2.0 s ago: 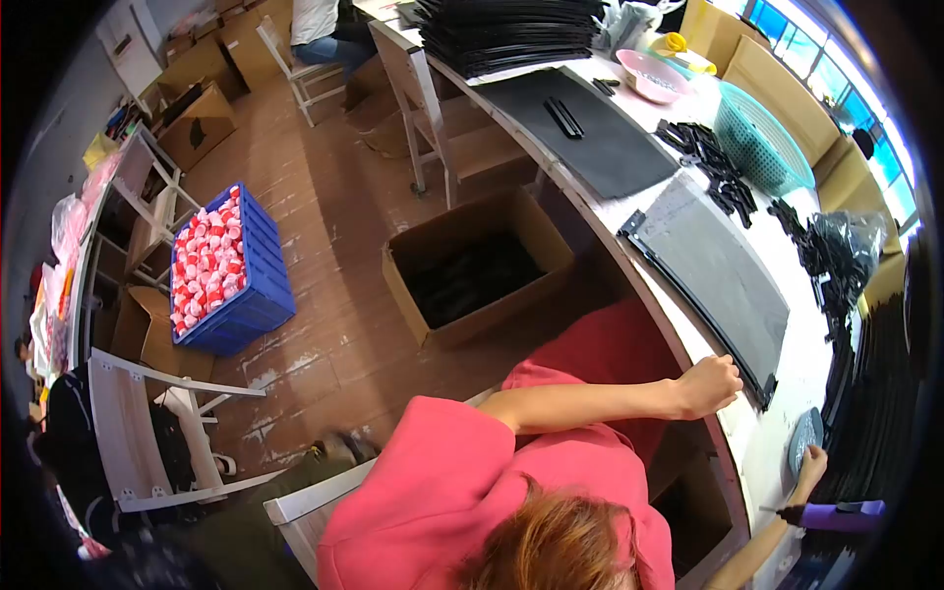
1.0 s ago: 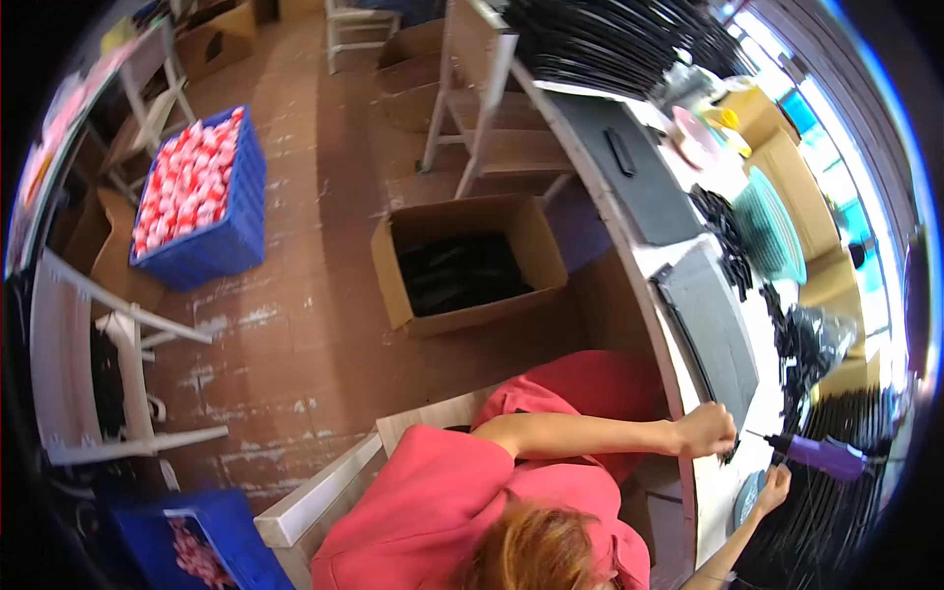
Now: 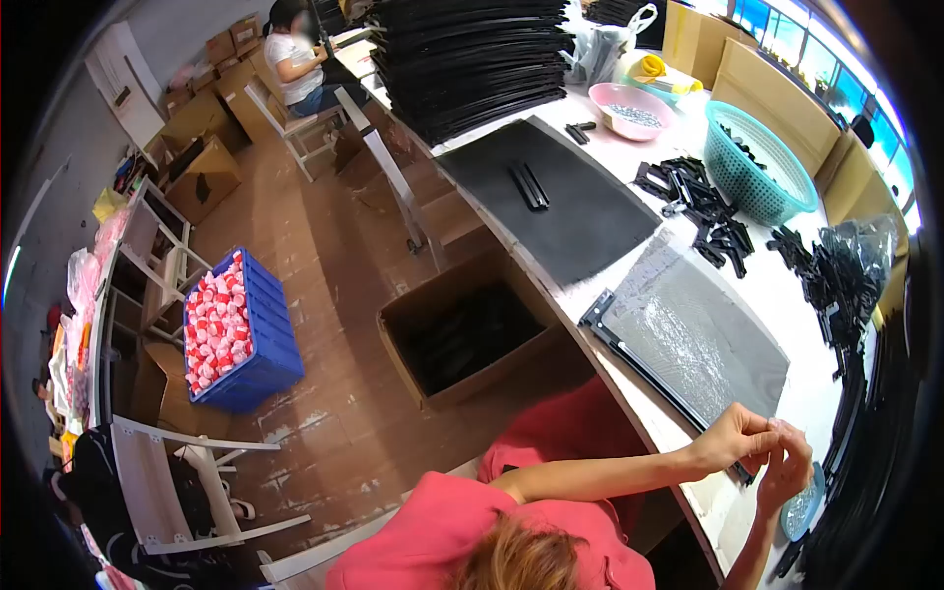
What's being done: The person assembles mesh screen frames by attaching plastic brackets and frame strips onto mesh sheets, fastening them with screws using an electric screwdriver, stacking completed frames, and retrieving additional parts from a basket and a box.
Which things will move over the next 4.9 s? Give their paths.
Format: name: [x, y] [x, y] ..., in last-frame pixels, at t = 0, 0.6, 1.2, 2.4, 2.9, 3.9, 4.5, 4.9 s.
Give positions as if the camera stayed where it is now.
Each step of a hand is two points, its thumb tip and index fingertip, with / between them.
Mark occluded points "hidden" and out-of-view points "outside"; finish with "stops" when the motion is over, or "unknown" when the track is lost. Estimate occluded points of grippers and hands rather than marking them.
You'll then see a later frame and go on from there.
purple electric screwdriver: hidden hidden hidden hidden hidden [789, 524] [774, 520] [741, 572]
left hand: [780, 433]/[772, 454] [744, 420]/[741, 429] [735, 424]/[733, 431] [738, 431]/[736, 430] [735, 431]/[734, 428] [740, 434]/[734, 433] [714, 445]/[711, 437] [381, 285]/[391, 289]
right hand: [773, 440]/[783, 434] [739, 430]/[744, 410] [731, 439]/[738, 409] [726, 433]/[730, 416] [726, 427]/[725, 420] unknown

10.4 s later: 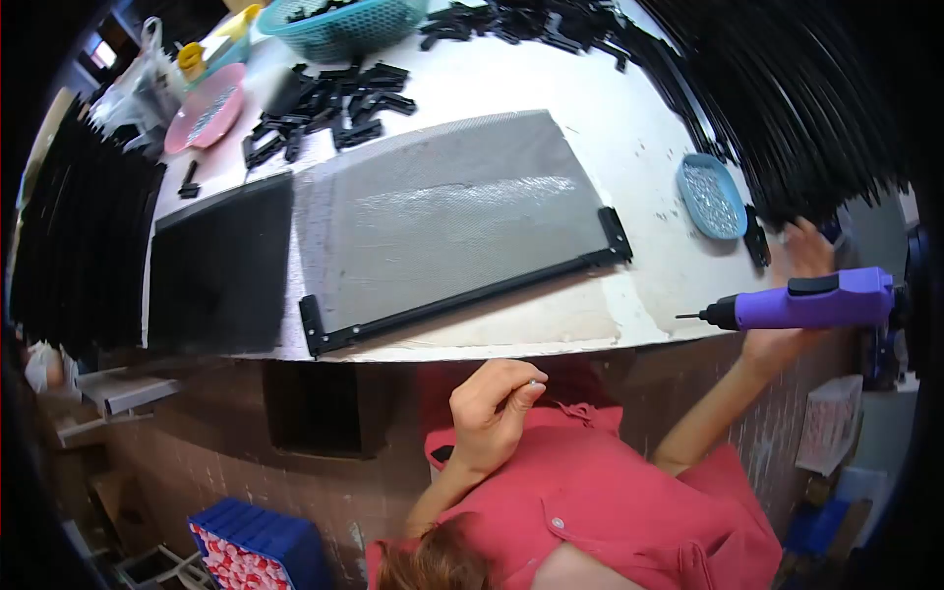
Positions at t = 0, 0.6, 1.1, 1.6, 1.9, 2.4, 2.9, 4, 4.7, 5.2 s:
grey mesh screen with black frame strip and corner brackets: [450, 229] [450, 229] [450, 229] [450, 229] [450, 229] [450, 229] [450, 229] [541, 200] [545, 185] [522, 177]
purple electric screwdriver: [804, 302] [759, 273] [738, 267] [768, 278] [720, 181] [713, 189] [790, 290] stops
small silver screw: [537, 385] [591, 328] [578, 321] [590, 254] [596, 197] [578, 204] hidden hidden hidden hidden
left hand: [540, 381]/[537, 376] [592, 335]/[588, 326] [582, 319]/[579, 320] [614, 323]/[603, 292] [579, 278]/[570, 239] [579, 277]/[568, 240] [477, 350]/[482, 317] [463, 148]/[459, 159] [404, 114]/[408, 97] [385, 165]/[365, 128]
right hand: [834, 329]/[822, 245] [771, 348]/[734, 271] [764, 316]/[722, 246] [799, 289]/[760, 238] [692, 170]/[653, 155] [639, 184]/[636, 171] [622, 206]/[579, 143] [613, 169]/[613, 175] [604, 139]/[599, 147] [586, 138]/[590, 134]

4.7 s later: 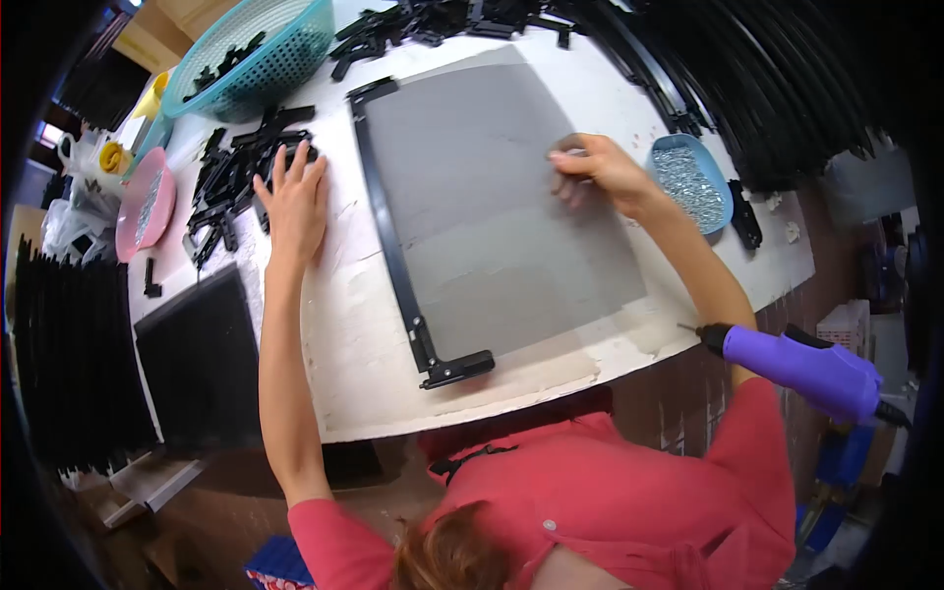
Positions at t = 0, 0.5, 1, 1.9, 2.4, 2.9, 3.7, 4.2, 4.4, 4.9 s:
grey mesh screen with black frame strip and corner brackets: [494, 218] [470, 211] [475, 198] [466, 200] stops
left hand: [324, 176]/[324, 153] [315, 250]/[281, 219] [264, 195]/[238, 168] [292, 331]/[250, 305] [334, 422]/[320, 409] unknown
right hand: [552, 154]/[548, 161] [531, 153]/[537, 143] [552, 150]/[542, 138] [556, 139]/[545, 137] [697, 144]/[673, 113] unknown

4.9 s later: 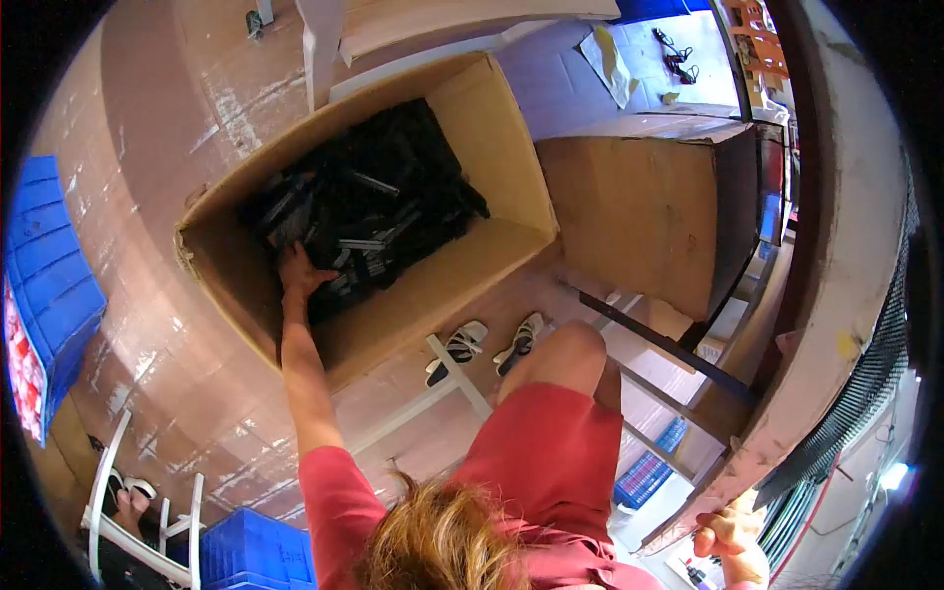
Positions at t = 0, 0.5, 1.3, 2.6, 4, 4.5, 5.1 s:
bundle of short black plastic strips: [305, 254] [335, 287] [333, 355] outside [794, 346] stops
left hand: [327, 275]/[296, 237] [362, 288]/[346, 263] [329, 338]/[333, 338] outside unknown
right hand: [700, 523]/[705, 523] [597, 567]/[598, 567] [425, 396]/[442, 362] unknown

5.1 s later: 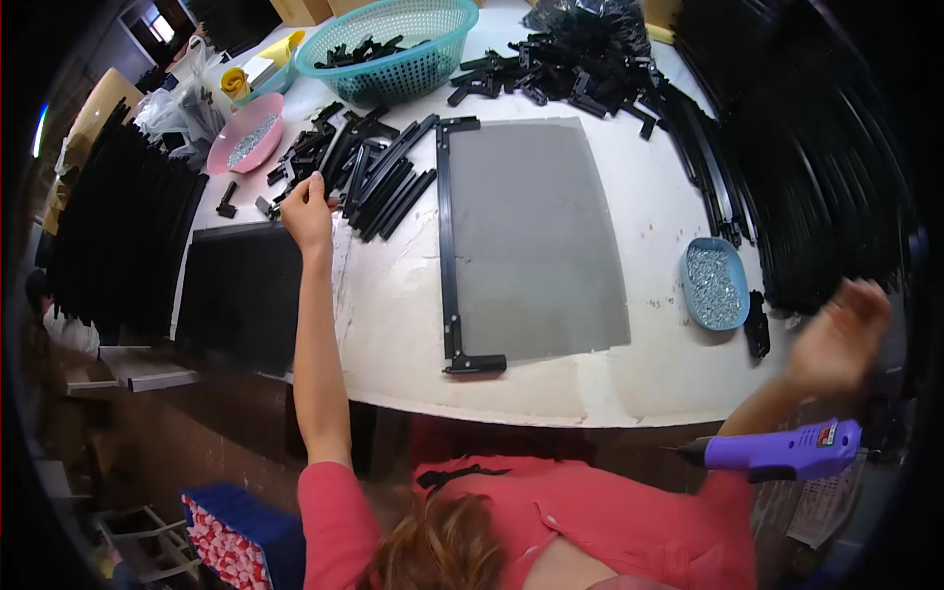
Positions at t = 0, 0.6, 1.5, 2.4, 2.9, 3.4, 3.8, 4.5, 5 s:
grey mesh screen with black frame strip and corner brackets: [531, 239] [531, 239] [531, 239] [543, 262] [541, 268] [553, 279] [546, 280] stops
short black frame strip: hidden [488, 214] [520, 264] [580, 364] [590, 358] [587, 368] [574, 376] stops
left hand: [318, 173]/[327, 178] [448, 251]/[461, 249] [495, 297]/[501, 285] [494, 331]/[477, 297] [494, 339]/[475, 302] [516, 353]/[498, 313] [501, 355]/[476, 313] [563, 386]/[546, 350] [579, 374]/[564, 349]
right hand: [875, 342]/[877, 300] [518, 192]/[497, 202] [562, 268]/[568, 234] [576, 375]/[564, 360] [587, 368]/[578, 352] [568, 380]/[556, 363] [565, 388]/[548, 370] [717, 273]/[716, 255] [722, 264]/[720, 259]

